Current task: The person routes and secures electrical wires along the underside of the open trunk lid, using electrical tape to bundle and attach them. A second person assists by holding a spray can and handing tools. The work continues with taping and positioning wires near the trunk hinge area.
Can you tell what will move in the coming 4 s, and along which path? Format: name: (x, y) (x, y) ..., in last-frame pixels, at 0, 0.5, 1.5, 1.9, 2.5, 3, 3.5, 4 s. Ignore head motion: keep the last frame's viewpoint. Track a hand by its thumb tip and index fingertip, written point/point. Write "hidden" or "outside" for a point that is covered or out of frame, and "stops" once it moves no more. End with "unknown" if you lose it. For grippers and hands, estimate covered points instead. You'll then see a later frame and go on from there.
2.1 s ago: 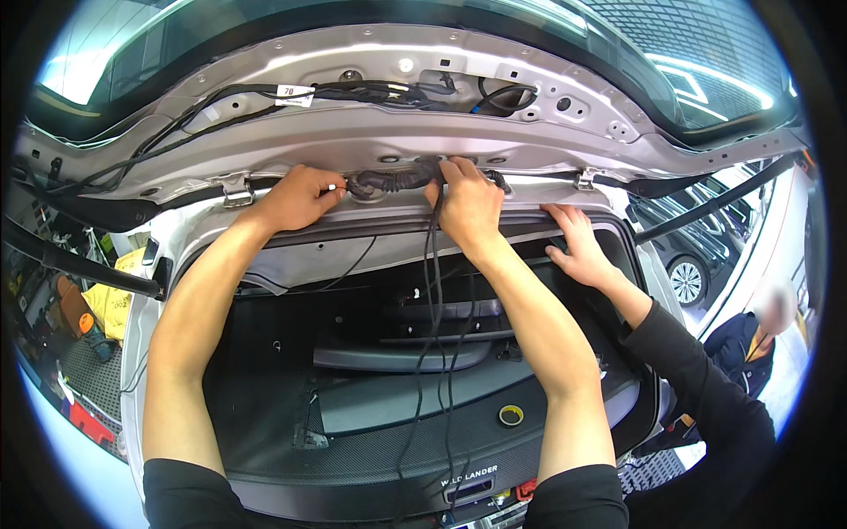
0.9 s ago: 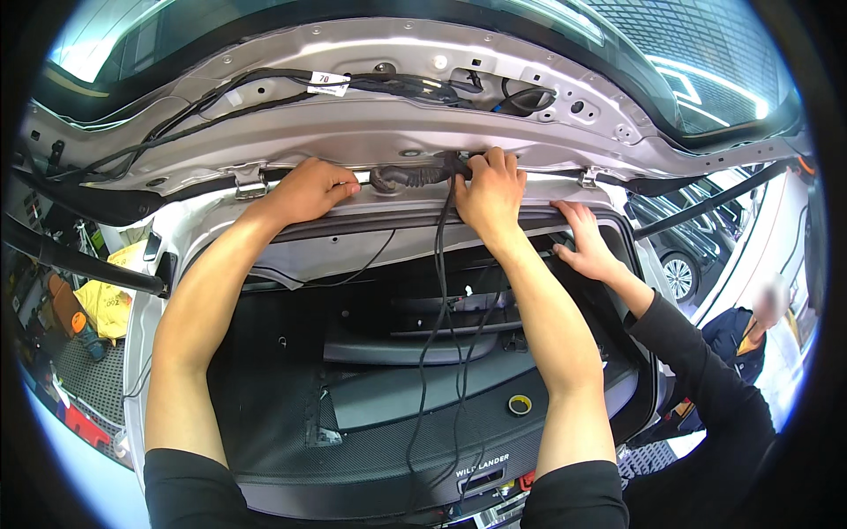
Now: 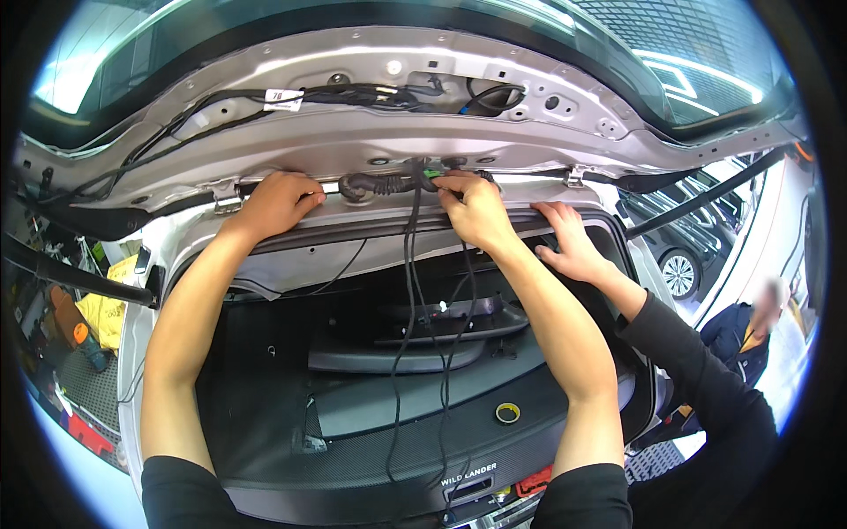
ribbed black rubber wiring boot: (384, 184) (416, 176) (420, 176) (420, 177) (406, 175) (411, 182) stops
black cable bundle with green connector: (410, 249) (400, 254) (383, 248) (387, 251) (357, 262) (363, 262) stops
left hand: (321, 200)/(317, 198) (429, 186)/(423, 176) (410, 189)/(413, 173) (413, 193)/(412, 174) (387, 189)/(392, 182) (405, 198)/(395, 183) (403, 198)/(398, 188) (402, 200)/(400, 191)
right hand: (441, 195)/(437, 181) (444, 193)/(439, 185) (445, 180)/(444, 173) (431, 184)/(435, 169) (434, 180)/(428, 165) (426, 186)/(424, 177) (427, 197)/(423, 187) (425, 199)/(428, 192)

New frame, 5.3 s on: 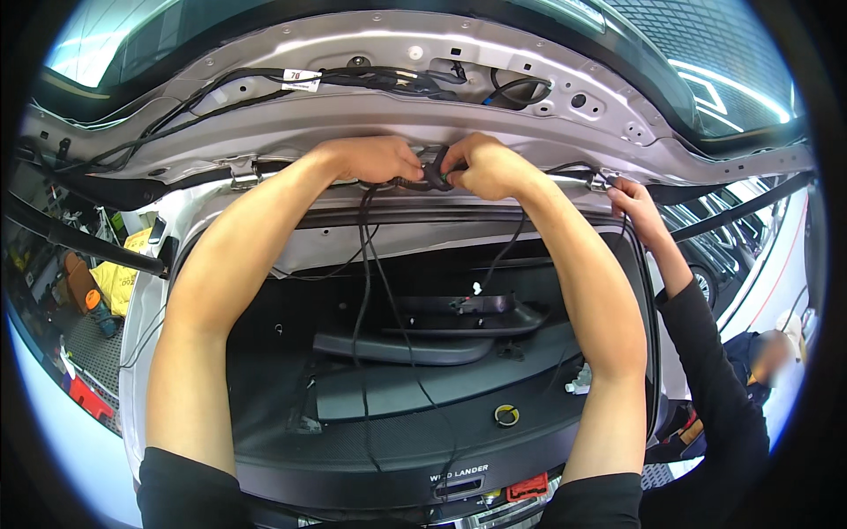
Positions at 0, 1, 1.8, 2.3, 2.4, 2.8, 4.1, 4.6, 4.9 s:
ribbed black rubber wiring boot: (431, 175) (436, 175) (406, 171) (422, 165) stops
black cable bundle with green connector: (369, 245) (376, 242) (390, 245) (398, 238) (396, 238) (399, 240) (408, 239) stops
left hand: (421, 180)/(419, 179) (428, 194)/(421, 182) (360, 190)/(351, 178) (385, 184)/(366, 188) (374, 186)/(356, 190) (365, 184)/(341, 190) (363, 183)/(348, 189) (357, 179)/(336, 183) (354, 177)/(333, 181)
right hand: (453, 183)/(448, 172) (448, 186)/(451, 175) (428, 186)/(448, 175) (456, 173)/(463, 157) (454, 170)/(460, 152) (455, 170)/(465, 158) (452, 166)/(468, 160) (472, 157)/(474, 163) (471, 155)/(474, 163)

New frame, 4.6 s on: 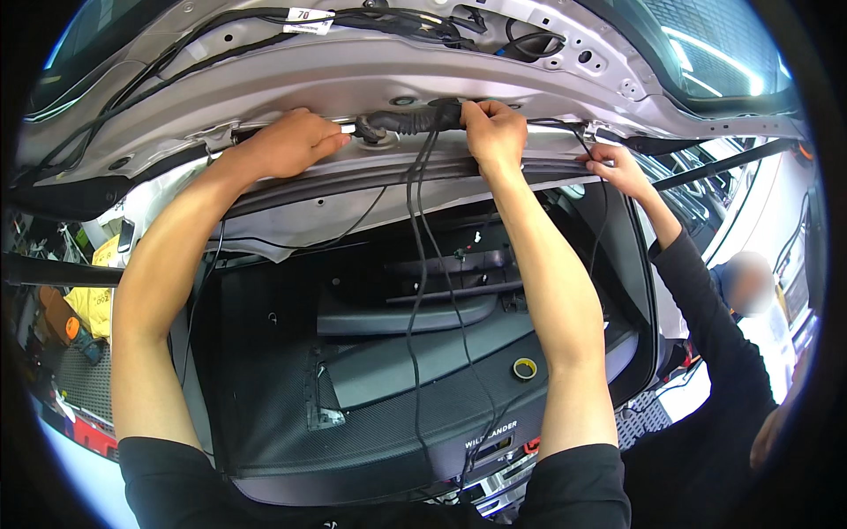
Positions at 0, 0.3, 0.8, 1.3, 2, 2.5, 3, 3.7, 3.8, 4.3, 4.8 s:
ribbed black rubber wiring boot: (408, 122) (403, 119) (404, 120) (372, 123) (388, 122) (386, 119) (390, 117) (381, 123) (379, 122) (405, 121) (399, 123)
black cable bundle with green connector: (414, 200) (411, 198) (413, 198) (417, 215) (426, 217) (424, 217) (431, 224) (424, 314) (428, 314) (420, 197) (403, 196)
left hand: (344, 142)/(318, 149) (342, 139)/(316, 147) (336, 139)/(314, 146) (338, 141)/(322, 144) (372, 134)/(369, 136) (367, 128)/(362, 130) (372, 117)/(358, 129) (363, 126)/(357, 136) (360, 129)/(352, 140) (351, 133)/(342, 135) (344, 133)/(339, 134)
right hand: (466, 109)/(467, 116) (465, 107)/(467, 116) (463, 109)/(466, 115) (383, 145)/(391, 111) (389, 123)/(394, 108) (392, 124)/(394, 103) (386, 137)/(408, 110) (382, 130)/(406, 118) (383, 132)/(405, 120) (473, 142)/(473, 133) (438, 135)/(449, 122)

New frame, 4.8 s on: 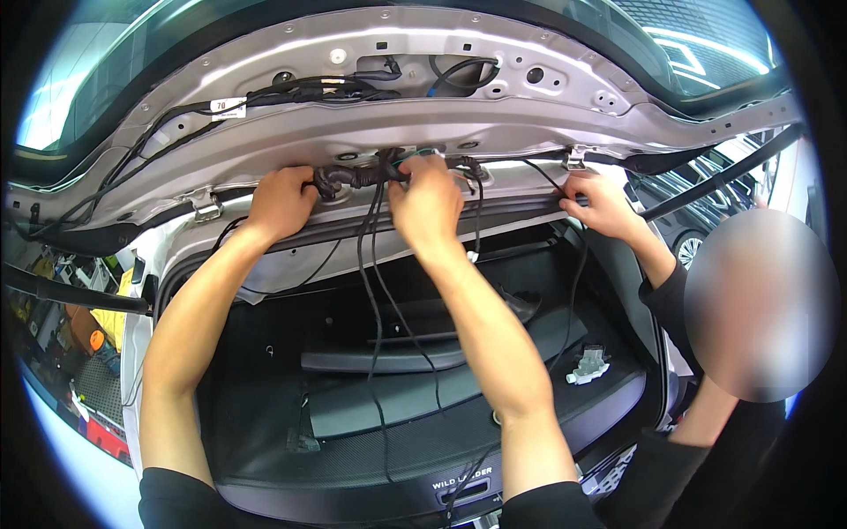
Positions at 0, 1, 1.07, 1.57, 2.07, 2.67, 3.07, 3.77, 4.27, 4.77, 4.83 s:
ribbed black rubber wiring boot: (360, 175) (356, 187) (356, 187) (359, 182) (358, 183) (368, 187) (391, 189) (379, 192) (371, 194) (375, 186) (372, 187)
black cable bundle with green connector: (367, 245) (358, 252) (358, 252) (365, 251) (369, 256) (378, 259) (365, 270) (351, 261) (334, 263) (344, 265) (343, 268)
left hand: (311, 188)/(309, 188) (286, 199)/(287, 195) (288, 200)/(291, 194) (308, 199)/(305, 195) (277, 206)/(274, 194) (277, 200)/(273, 194) (390, 180)/(365, 188) (375, 193)/(359, 198) (363, 195)/(364, 200) (370, 197)/(356, 204) (368, 198)/(352, 205)
right hand: (395, 184)/(406, 169) (401, 195)/(411, 181) (402, 196)/(409, 179) (398, 188)/(406, 169) (404, 181)/(407, 167) (415, 185)/(409, 173) (403, 216)/(397, 193) (394, 199)/(393, 179) (391, 206)/(386, 188) stops

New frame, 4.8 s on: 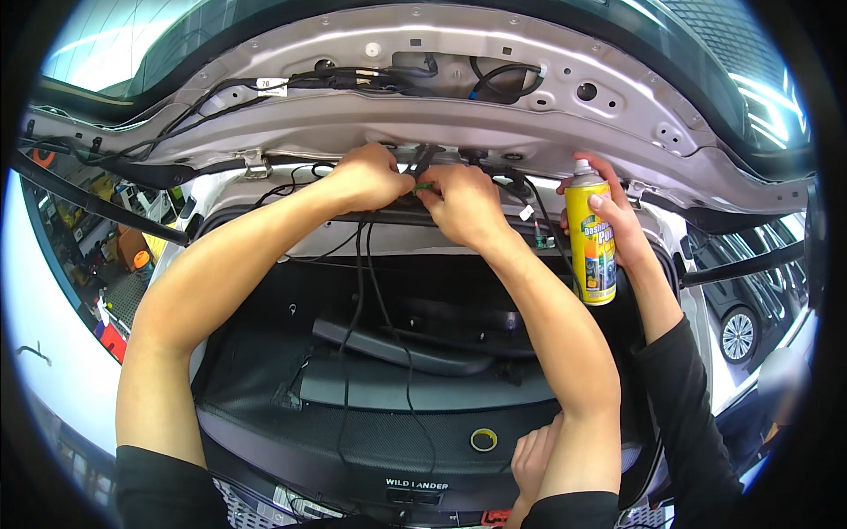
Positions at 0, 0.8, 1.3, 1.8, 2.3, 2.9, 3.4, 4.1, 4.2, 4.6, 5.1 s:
ribbed black rubber wiring boot: (413, 180) (405, 189) (398, 186) (398, 180) (395, 178) (396, 181) (390, 177) (396, 175) (397, 174) (395, 170) (408, 178)
black cable bundle with green connector: (364, 250) (356, 256) (356, 256) (351, 253) (350, 252) (356, 258) (349, 255) (356, 262) (357, 262) (350, 260) (381, 248)
left hand: (403, 189)/(389, 193) (397, 192)/(392, 202) (392, 191)/(391, 200) (388, 185)/(387, 196) (387, 179)/(383, 188) (384, 186)/(376, 190) (379, 187)/(377, 196) (384, 188)/(377, 193) (385, 187)/(378, 191) (377, 179)/(366, 188) (388, 196)/(398, 172)
right hand: (420, 198)/(422, 181) (424, 197)/(425, 183) (417, 195)/(418, 182) (412, 201)/(414, 189) (411, 193)/(411, 183) (408, 196)/(403, 182) (400, 191)/(406, 188) (399, 192)/(429, 163) (400, 190)/(433, 158) (382, 186)/(401, 183) (408, 187)/(408, 186)

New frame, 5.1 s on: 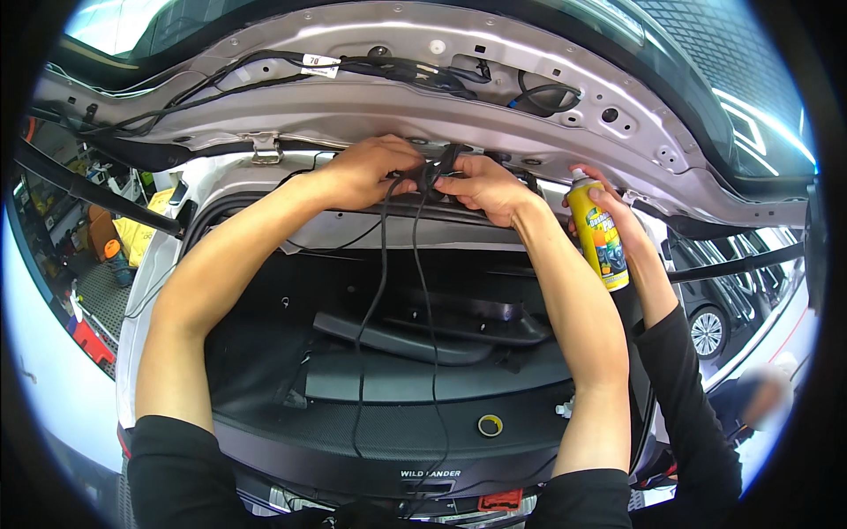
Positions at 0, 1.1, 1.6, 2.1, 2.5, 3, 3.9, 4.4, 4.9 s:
black cable bundle with green connector: (400, 242) (418, 242) (412, 243) (426, 243) (447, 250) (477, 263) (474, 260) (475, 260) (466, 254)
left hand: (410, 190)/(420, 168) (420, 194)/(417, 172) (417, 194)/(419, 170) (420, 188)/(423, 169) (398, 176)/(411, 151) (386, 177)/(377, 166) (356, 170)/(331, 174) (315, 171)/(298, 175) (381, 172)/(371, 167)
right hand: (431, 183)/(429, 182) (437, 182)/(441, 185) (436, 183)/(436, 187) (463, 180)/(466, 166) (440, 190)/(457, 180) (465, 183)/(473, 181) (460, 178)/(479, 189) (463, 180)/(481, 187) (431, 186)/(442, 169)

